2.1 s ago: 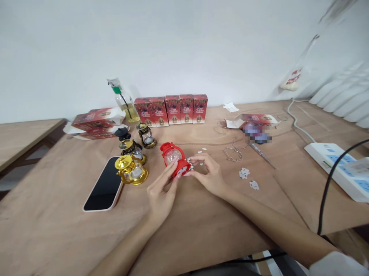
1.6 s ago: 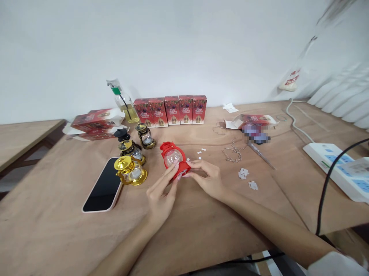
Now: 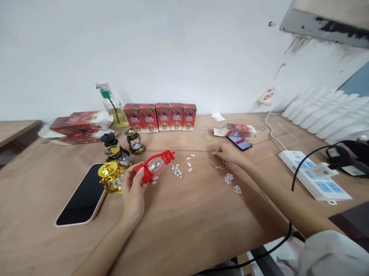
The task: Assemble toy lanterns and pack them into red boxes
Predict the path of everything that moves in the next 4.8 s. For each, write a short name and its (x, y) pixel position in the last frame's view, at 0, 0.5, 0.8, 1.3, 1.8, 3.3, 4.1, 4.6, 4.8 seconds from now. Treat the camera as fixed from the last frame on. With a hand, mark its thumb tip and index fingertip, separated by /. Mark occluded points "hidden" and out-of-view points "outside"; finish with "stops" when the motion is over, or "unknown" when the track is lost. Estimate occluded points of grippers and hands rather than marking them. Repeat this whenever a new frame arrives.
red toy lantern: (155, 165) (156, 166) (159, 170) (162, 177) (164, 178) (166, 183) (166, 184) (173, 183) (176, 176)
wire lantern handle: (218, 157) (206, 140) (201, 157) (186, 173) (186, 169) (188, 174) (187, 173) (191, 165) (193, 161)
left hand: (143, 169)/(142, 166) (145, 169)/(143, 166) (145, 169)/(148, 168) (146, 173)/(150, 176) (147, 174)/(151, 176) (149, 177)/(151, 180) (149, 177)/(153, 180) (154, 178)/(157, 183) (163, 178)/(164, 181)
right hand: (213, 153)/(219, 159) (204, 135)/(207, 140) (201, 144)/(203, 147) (193, 161)/(192, 164) (193, 160)/(192, 164) (190, 168)/(190, 171) (189, 168)/(190, 173) (191, 161)/(191, 163) (196, 156)/(192, 158)

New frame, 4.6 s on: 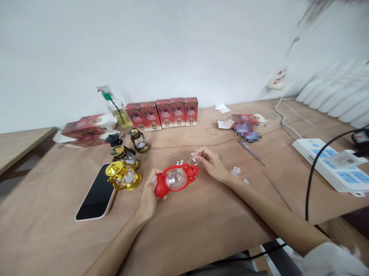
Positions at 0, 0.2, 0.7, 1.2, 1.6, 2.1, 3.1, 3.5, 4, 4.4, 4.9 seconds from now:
red toy lantern: (176, 179) (179, 172) (178, 174) (180, 179) (181, 171) (183, 136) stops
red cardboard lantern box: (88, 123) (88, 123) (88, 123) (88, 123) (88, 123) (90, 124) (140, 157) (172, 192) (170, 175) (164, 179) (163, 179)
left hand: (158, 175)/(162, 180) (167, 175)/(169, 177) (181, 189)/(179, 176) (185, 191)/(183, 178) (171, 191)/(174, 174) (98, 134)/(92, 115) (159, 178)/(165, 184) (175, 213)/(173, 181) (176, 183)/(173, 156) (173, 183)/(186, 177) (173, 183)/(178, 175)
right hand: (195, 157)/(195, 159) (199, 150)/(196, 153) (181, 145)/(189, 152) (182, 193)/(187, 161) (173, 178)/(179, 166) (175, 137)/(182, 130) (172, 175)/(167, 154) (185, 197)/(177, 184) (197, 167)/(190, 159) (197, 175)/(186, 164) (188, 182)/(187, 168)

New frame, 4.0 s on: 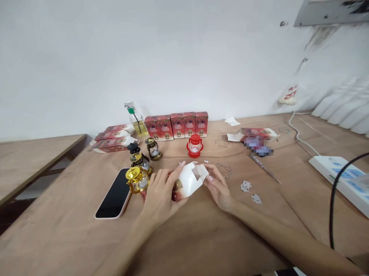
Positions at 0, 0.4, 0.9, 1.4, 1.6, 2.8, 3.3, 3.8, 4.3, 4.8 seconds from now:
red cardboard lantern box: (182, 182) (176, 186) (174, 186) (170, 189) (169, 188) (169, 189) (173, 188) (174, 188) (177, 192) (182, 197)
left hand: (186, 191)/(185, 164) (183, 191)/(197, 185) (183, 191)/(188, 183) (186, 198)/(182, 189) (183, 197)/(186, 186) (189, 203)/(192, 197) (191, 199)/(189, 181) (192, 201)/(186, 182) (192, 207)/(185, 187) (196, 211)/(185, 190)
right hand: (207, 177)/(200, 169) (207, 185)/(196, 173) (198, 191)/(197, 177) (199, 183)/(192, 183) (202, 183)/(193, 181) (193, 202)/(197, 192) (196, 187)/(201, 181) (196, 185)/(200, 177) (197, 202)/(192, 175) (206, 186)/(186, 173)

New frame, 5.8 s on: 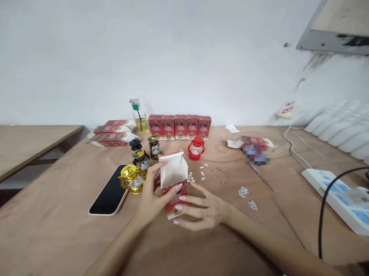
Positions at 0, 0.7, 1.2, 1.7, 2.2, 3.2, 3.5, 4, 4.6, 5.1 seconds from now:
red toy lantern: (196, 148) (204, 135) (183, 169) (183, 174) (182, 183) hidden hidden hidden hidden hidden
red cardboard lantern box: (175, 188) (185, 185) (184, 192) (184, 191) (184, 189) stops
left hand: (178, 184)/(167, 165) (187, 197)/(166, 177) (190, 200)/(171, 177) (189, 198)/(169, 176) (190, 198)/(161, 172) (191, 201)/(183, 178) (190, 199)/(170, 171) (189, 198)/(166, 167) (191, 198)/(178, 171) (191, 199)/(180, 174)
right hand: (186, 219)/(178, 224) (202, 135)/(216, 112) (184, 172)/(174, 143) (182, 182)/(173, 165) (188, 178)/(178, 183) (188, 156)/(181, 150) (188, 180)/(178, 168) (189, 187)/(176, 179) (193, 184)/(177, 174) (191, 197)/(178, 182)

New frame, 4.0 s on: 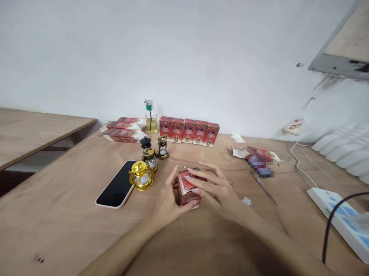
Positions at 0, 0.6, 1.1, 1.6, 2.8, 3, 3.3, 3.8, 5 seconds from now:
red cardboard lantern box: (190, 188) (191, 188) (190, 189) (216, 166) (223, 135) stops
bronze toy lantern: (163, 147) (163, 147) (163, 147) (163, 147) (163, 147) (161, 152) (183, 142) (215, 181) (209, 179)
left hand: (194, 200)/(175, 167) (196, 201)/(185, 172) (196, 202)/(186, 176) (197, 211)/(193, 181) (195, 207)/(197, 189) (194, 205)/(197, 190) (190, 198)/(192, 195) (192, 196)/(189, 193) (182, 182)/(181, 184)
right hand: (197, 188)/(186, 179) (201, 186)/(188, 175) (197, 199)/(186, 182) (217, 172)/(213, 146) (157, 144)/(154, 141) (157, 146)/(158, 147) (183, 149)/(186, 139) (199, 188)/(206, 172) (196, 184)/(203, 169)

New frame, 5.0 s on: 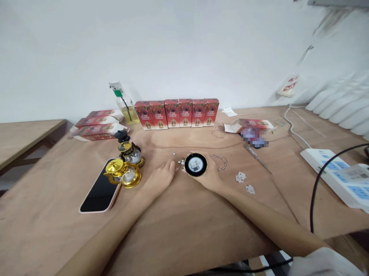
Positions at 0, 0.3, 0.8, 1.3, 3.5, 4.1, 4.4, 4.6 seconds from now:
bronze toy lantern: (195, 165) (185, 172) (181, 177) (181, 173) (194, 162) (192, 165) (195, 159) (194, 160)
left hand: (173, 170)/(172, 173) (162, 167)/(163, 172) (175, 182)/(176, 181) (168, 179)/(176, 180) (190, 167)/(194, 157) (180, 173)/(174, 180) (170, 158)/(165, 177) (150, 150)/(152, 167)
right hand: (185, 171)/(191, 154) (185, 177)/(181, 161) (182, 182)/(177, 164) (182, 181)/(181, 162) (187, 173)/(191, 153) (185, 176)/(189, 155) (187, 172)/(192, 154) (187, 172)/(192, 154)

